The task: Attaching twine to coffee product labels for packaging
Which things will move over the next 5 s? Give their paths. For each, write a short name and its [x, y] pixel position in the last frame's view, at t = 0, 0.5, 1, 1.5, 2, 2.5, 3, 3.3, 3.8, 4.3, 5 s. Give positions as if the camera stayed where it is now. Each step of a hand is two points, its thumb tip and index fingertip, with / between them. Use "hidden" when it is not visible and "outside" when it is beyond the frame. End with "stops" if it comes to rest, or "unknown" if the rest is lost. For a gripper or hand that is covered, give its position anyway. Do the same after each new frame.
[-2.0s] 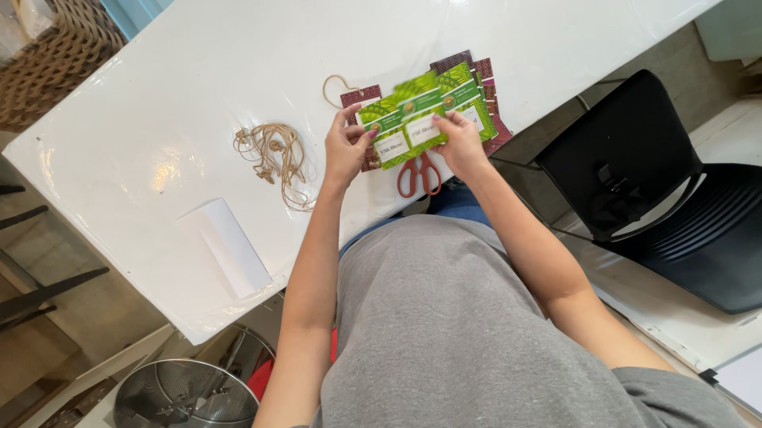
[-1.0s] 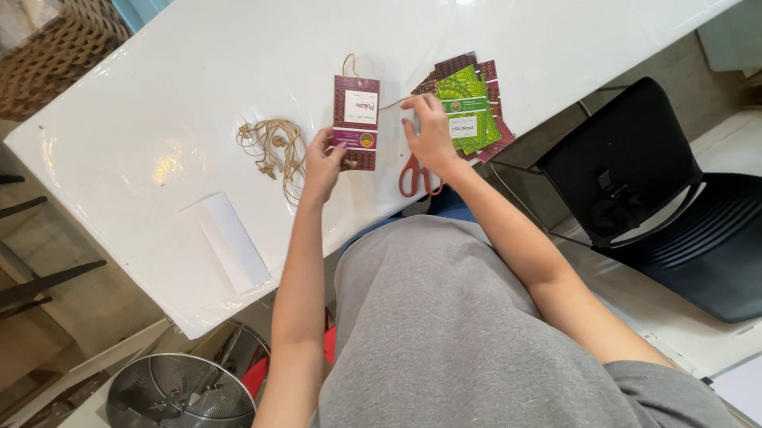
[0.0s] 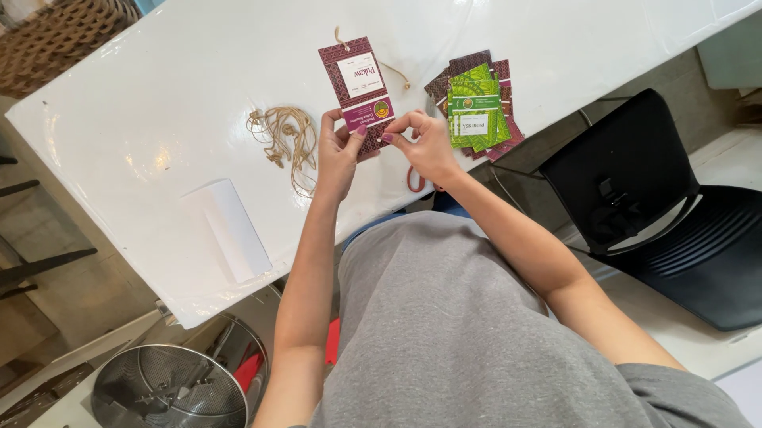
maroon Pukaw coffee label: [358, 95] [358, 83] [384, 100] [398, 153] [389, 155] [389, 153] [383, 169] [382, 177] [382, 131] [396, 136] [398, 139]
knotted strand of twine: [388, 68] [391, 74] [364, 37] [412, 107] [414, 105] [415, 113] [400, 116] [396, 119] [402, 127] [407, 124] [396, 123]
left hand: [364, 125]/[350, 110] [383, 135]/[356, 115] [384, 134]/[368, 113] [394, 144]/[393, 138] [387, 146]/[386, 140] [388, 145]/[386, 139] [389, 149]/[389, 143] [392, 152]/[392, 146] [391, 144]/[400, 137] [391, 148]/[400, 147] [393, 150]/[402, 149]
right hand: [383, 136]/[387, 131] [393, 146]/[393, 135] [399, 133]/[398, 128] [396, 136]/[394, 132] [396, 136]/[397, 124] [395, 135]/[396, 138] [402, 140]/[402, 145] [404, 150]/[402, 149] [411, 143]/[409, 140] [413, 152]/[412, 151] [411, 153]/[407, 152]

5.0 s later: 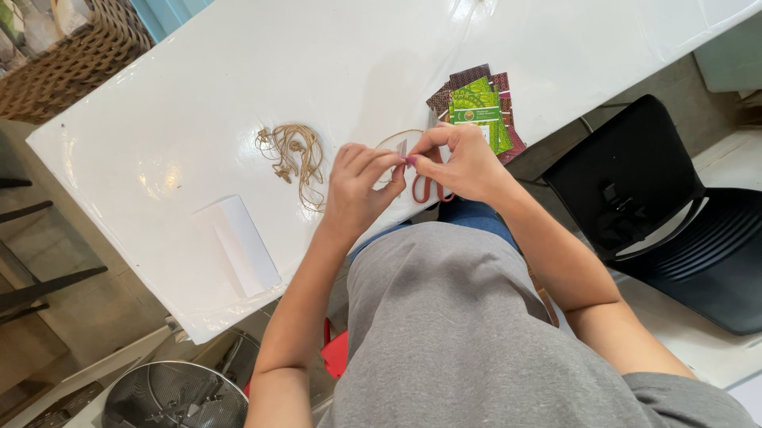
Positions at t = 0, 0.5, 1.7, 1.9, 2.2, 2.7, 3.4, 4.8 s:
maroon Pukaw coffee label: [401, 150] [396, 155] [389, 143] [388, 141] [390, 192] [409, 190] hidden [390, 207]
knotted strand of twine: [399, 134] [393, 130] [399, 154] [399, 159] [393, 158] [396, 163] [406, 159] [400, 151]
right hand: [414, 163]/[410, 162] [411, 167]/[408, 168] [408, 157]/[409, 160] [409, 157]/[410, 160] [402, 159]/[407, 161] [401, 159]/[407, 161] [412, 148]/[412, 155] [413, 155]/[414, 146]

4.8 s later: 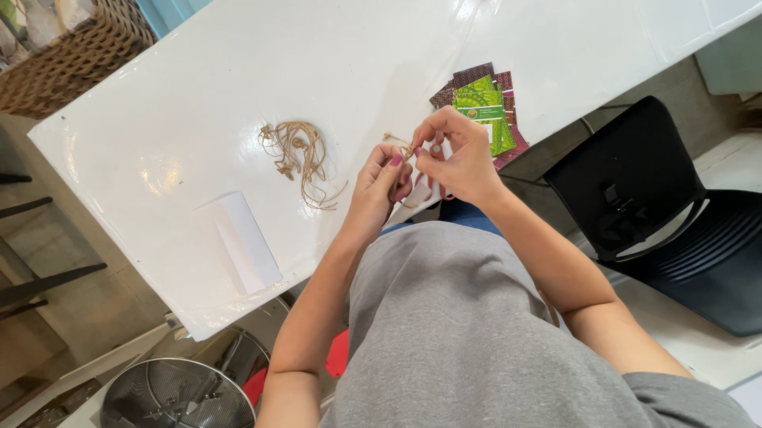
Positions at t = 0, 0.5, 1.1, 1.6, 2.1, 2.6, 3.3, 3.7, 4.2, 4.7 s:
maroon Pukaw coffee label: [394, 204] [407, 185] hidden hidden hidden hidden hidden hidden hidden hidden
left hand: [398, 157]/[399, 158] [411, 160]/[412, 154] [405, 172]/[400, 169] [402, 159]/[399, 152] [403, 161]/[406, 156] [406, 159]/[408, 160] [409, 159]/[408, 161] [411, 159]/[408, 158] [401, 152]/[403, 155] [410, 159]/[408, 160]
right hand: [418, 153]/[420, 143] [415, 147]/[428, 132] [408, 156]/[425, 142] [408, 146]/[429, 139] [408, 149]/[427, 138] [415, 145]/[432, 142] [412, 140]/[436, 128] [412, 137]/[437, 128] [413, 142]/[437, 130] [410, 155]/[409, 135]

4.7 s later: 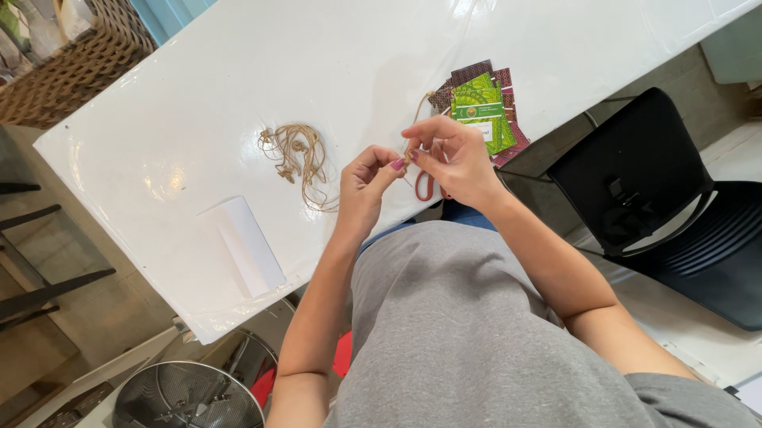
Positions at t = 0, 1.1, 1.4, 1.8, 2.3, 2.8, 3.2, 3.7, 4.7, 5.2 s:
knotted strand of twine: [407, 150] [397, 158] [386, 172] [378, 187] [366, 196] [367, 193] [367, 201] [365, 202] [356, 208] [360, 208]
left hand: [406, 160]/[404, 161] [399, 179]/[398, 186] [389, 187]/[383, 188] [378, 193]/[372, 193] [366, 197]/[362, 198] [363, 201]/[360, 201] [368, 208]/[363, 205] [361, 211]/[357, 212] [358, 207]/[327, 203] [362, 210]/[320, 196]
right hand: [406, 156]/[405, 136] [402, 170]/[403, 175] [390, 188]/[395, 193] [384, 180]/[385, 189] [368, 190]/[366, 188] [374, 181]/[366, 186] [371, 203]/[371, 204] [375, 201]/[373, 200] [373, 212]/[368, 223] [370, 213]/[369, 214]

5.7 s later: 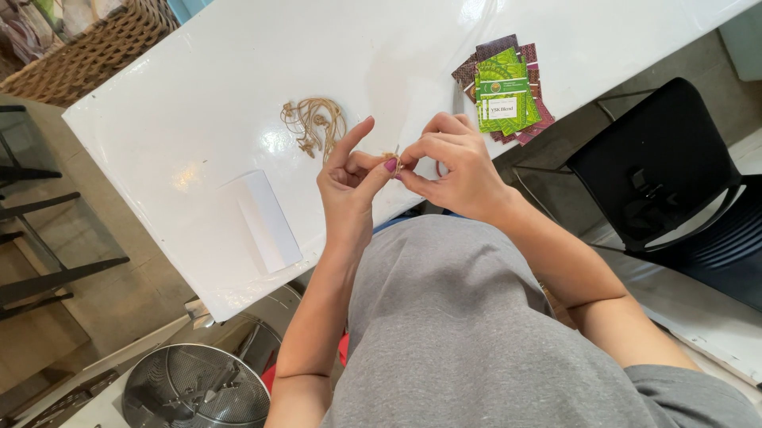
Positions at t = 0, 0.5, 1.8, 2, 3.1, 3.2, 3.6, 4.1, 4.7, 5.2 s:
maroon Pukaw coffee label: hidden hidden hidden hidden [397, 170] [407, 168] [424, 142] [413, 133] [364, 127] [326, 125]
knotted strand of twine: [394, 159] [402, 161] [400, 165] [401, 160] [388, 146] [392, 145] [426, 142] [411, 112] [409, 201] [404, 187]
left hand: [399, 158]/[371, 123] [401, 162]/[357, 117] [401, 162]/[405, 160] [399, 161]/[401, 157] [379, 118]/[386, 125] [367, 112]/[376, 120] [404, 132]/[388, 109] [409, 134]/[405, 122] [341, 108]/[347, 102] [302, 98]/[309, 101]
right hand: [398, 164]/[402, 165] [413, 165]/[413, 163] [418, 160]/[407, 162] [409, 158]/[405, 165] [398, 159]/[405, 166] [406, 147]/[414, 157] [468, 90]/[457, 107] [411, 133]/[419, 127] [424, 220]/[439, 218] [466, 256]/[458, 268]

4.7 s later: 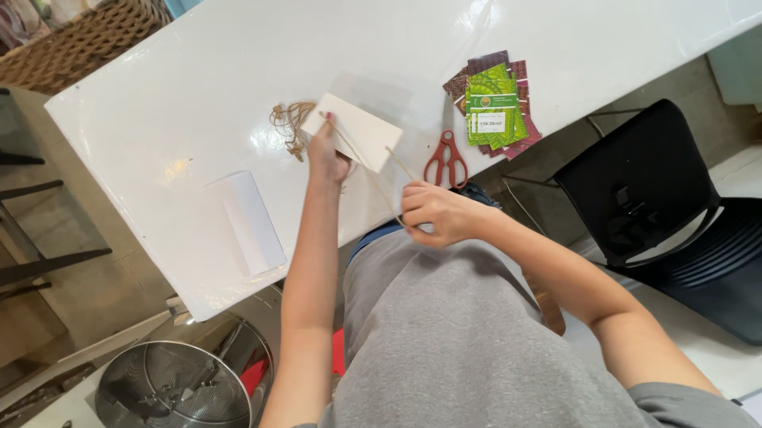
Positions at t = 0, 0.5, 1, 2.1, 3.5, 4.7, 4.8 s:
maroon Pukaw coffee label: [352, 132] [313, 129] [335, 122] [129, 213] [371, 170] [490, 77] [489, 75]
knotted strand of twine: [393, 209] [389, 195] [383, 205] [345, 138] [366, 115] stops
left hand: [330, 113]/[336, 107] [289, 102]/[297, 105] [308, 86]/[321, 84] [143, 218]/[142, 190] [330, 165]/[313, 141] [492, 118]/[465, 102] [501, 114]/[472, 99]
right hand: [403, 230]/[419, 229] [438, 271]/[430, 283] [375, 174]/[360, 159] [422, 63]/[419, 66] [399, 176]/[383, 141] [503, 103]/[526, 79] [493, 107]/[502, 100]

